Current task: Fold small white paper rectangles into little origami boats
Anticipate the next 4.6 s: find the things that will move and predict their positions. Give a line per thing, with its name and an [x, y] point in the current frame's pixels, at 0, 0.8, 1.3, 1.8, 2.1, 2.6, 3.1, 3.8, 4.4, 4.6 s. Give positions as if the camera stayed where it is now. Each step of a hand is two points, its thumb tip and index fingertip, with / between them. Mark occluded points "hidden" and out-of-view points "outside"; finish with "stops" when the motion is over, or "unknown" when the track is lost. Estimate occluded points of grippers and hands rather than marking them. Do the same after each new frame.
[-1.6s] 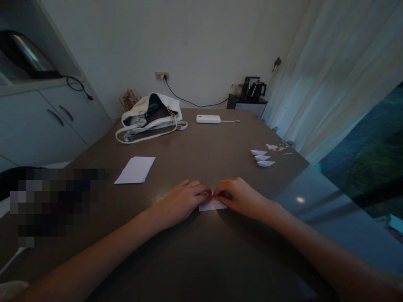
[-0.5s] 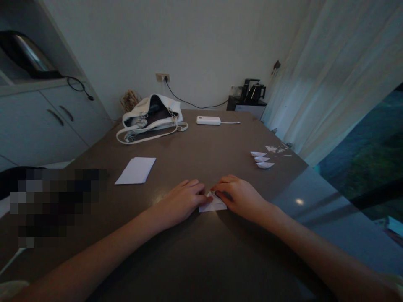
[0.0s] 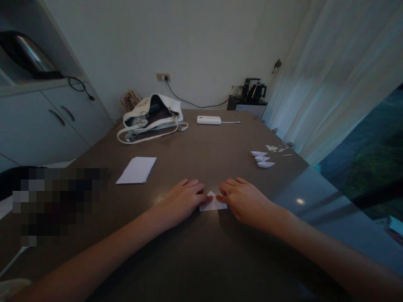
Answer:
left hand: [206, 201]/[207, 202] [210, 201]/[208, 204] [209, 211]/[212, 202] [209, 205]/[207, 205] [208, 199]/[207, 203] [208, 197]/[208, 198] [200, 206]/[203, 206] [208, 204]/[202, 202] [207, 198]/[208, 194] [206, 198]/[208, 197]
right hand: [225, 202]/[220, 203] [230, 210]/[226, 211] [221, 212]/[216, 204] [221, 204]/[217, 207] [217, 200]/[215, 204] [215, 197]/[213, 199] [229, 201]/[221, 207] [222, 200]/[220, 196] [218, 201]/[218, 198] [219, 198]/[216, 196]

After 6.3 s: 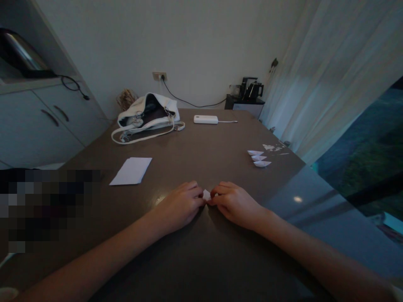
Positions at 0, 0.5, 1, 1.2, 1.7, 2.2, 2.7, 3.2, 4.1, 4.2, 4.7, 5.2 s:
small white folded paper: [207, 196] [206, 197] [206, 197] [208, 197] [210, 192] [210, 196] [210, 196] [208, 195] [215, 198] [215, 198] [209, 190] [211, 191]
left hand: [202, 204]/[204, 207] [190, 202]/[192, 211] [191, 199]/[198, 201] [205, 203]/[206, 197] [205, 196]/[208, 194] [210, 200]/[211, 204] [211, 199]/[212, 198] [211, 198]/[210, 196] [211, 203]/[214, 191] [211, 202]/[215, 193] [205, 191]/[208, 188] [211, 196]/[209, 199]
right hand: [215, 201]/[209, 207] [233, 198]/[221, 205] [230, 199]/[221, 205] [228, 197]/[221, 202] [210, 200]/[210, 200] [207, 198]/[213, 200] [209, 195]/[212, 198] [209, 195]/[211, 197] [210, 199]/[221, 195] [211, 199]/[224, 197] [213, 192]/[204, 194] [212, 192]/[212, 194]

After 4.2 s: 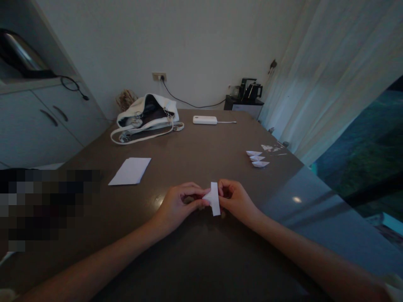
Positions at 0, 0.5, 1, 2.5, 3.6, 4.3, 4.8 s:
small white folded paper: [213, 198] [207, 190] [209, 191] [211, 201] [212, 193] [207, 198] [205, 201]
left hand: [209, 202]/[213, 193] [204, 191]/[206, 188] [209, 196]/[207, 199] [208, 205]/[205, 205] [208, 202]/[207, 201] [206, 197]/[205, 202] [208, 200]/[205, 205]
right hand: [209, 199]/[222, 197] [211, 192]/[202, 194] [210, 192]/[210, 194] [207, 203]/[218, 206] [219, 185]/[219, 188] [212, 200]/[210, 199] [207, 202]/[209, 198]

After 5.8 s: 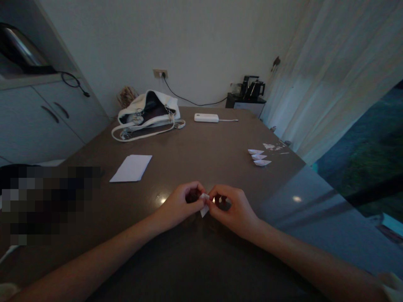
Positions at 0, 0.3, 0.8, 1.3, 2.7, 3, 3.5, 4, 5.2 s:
small white folded paper: [205, 205] [205, 204] [206, 202] [209, 201] [204, 198] [206, 197] [210, 199] [206, 192] [208, 187]
left hand: [209, 200]/[205, 200] [208, 200]/[204, 201] [209, 202]/[201, 200] [209, 200]/[209, 186] [204, 190]/[206, 185] [205, 191]/[205, 184] [208, 194]/[207, 188] [204, 188]/[201, 183] [204, 190]/[204, 200]
right hand: [207, 203]/[208, 206] [207, 202]/[209, 205] [209, 193]/[206, 200] [206, 200]/[209, 202] [207, 194]/[211, 204] [202, 199]/[204, 210] [200, 207]/[202, 211] [201, 200]/[202, 212] [212, 188]/[210, 194]

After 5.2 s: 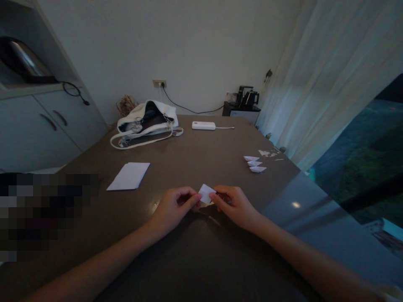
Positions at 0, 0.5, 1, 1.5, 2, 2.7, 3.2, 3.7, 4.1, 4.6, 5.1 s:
small white folded paper: [206, 194] [207, 209] [208, 212] [208, 211] [209, 210] [208, 208] stops
left hand: [201, 197]/[201, 207] [204, 212]/[208, 209] [205, 212]/[208, 214] [204, 209]/[205, 211] [203, 206]/[203, 209] [201, 204]/[199, 206] [202, 204]/[198, 207] [201, 204]/[197, 206] [198, 197]/[196, 203] [207, 202]/[202, 201] [209, 201]/[202, 200]
right hand: [209, 195]/[207, 201] [211, 213]/[210, 214] [212, 215]/[211, 218] [215, 211]/[213, 214] [215, 206]/[216, 209] stops

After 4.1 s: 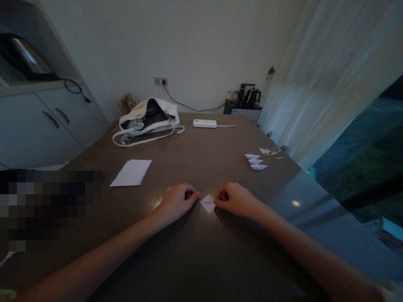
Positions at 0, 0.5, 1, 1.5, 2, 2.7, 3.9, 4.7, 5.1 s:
left hand: [199, 194]/[198, 199] [208, 198]/[204, 197] [210, 198]/[203, 197] [209, 197]/[203, 197] [210, 198]/[203, 197] [201, 201]/[199, 202] [205, 207]/[210, 199] [204, 210]/[208, 203] [203, 206]/[207, 205]
right hand: [218, 201]/[218, 204] [218, 201]/[218, 204] [217, 200]/[218, 204] [218, 201]/[219, 198] [210, 199]/[218, 198] [211, 201]/[218, 198] [218, 203]/[215, 203] [213, 205]/[206, 201] [215, 205]/[207, 203]

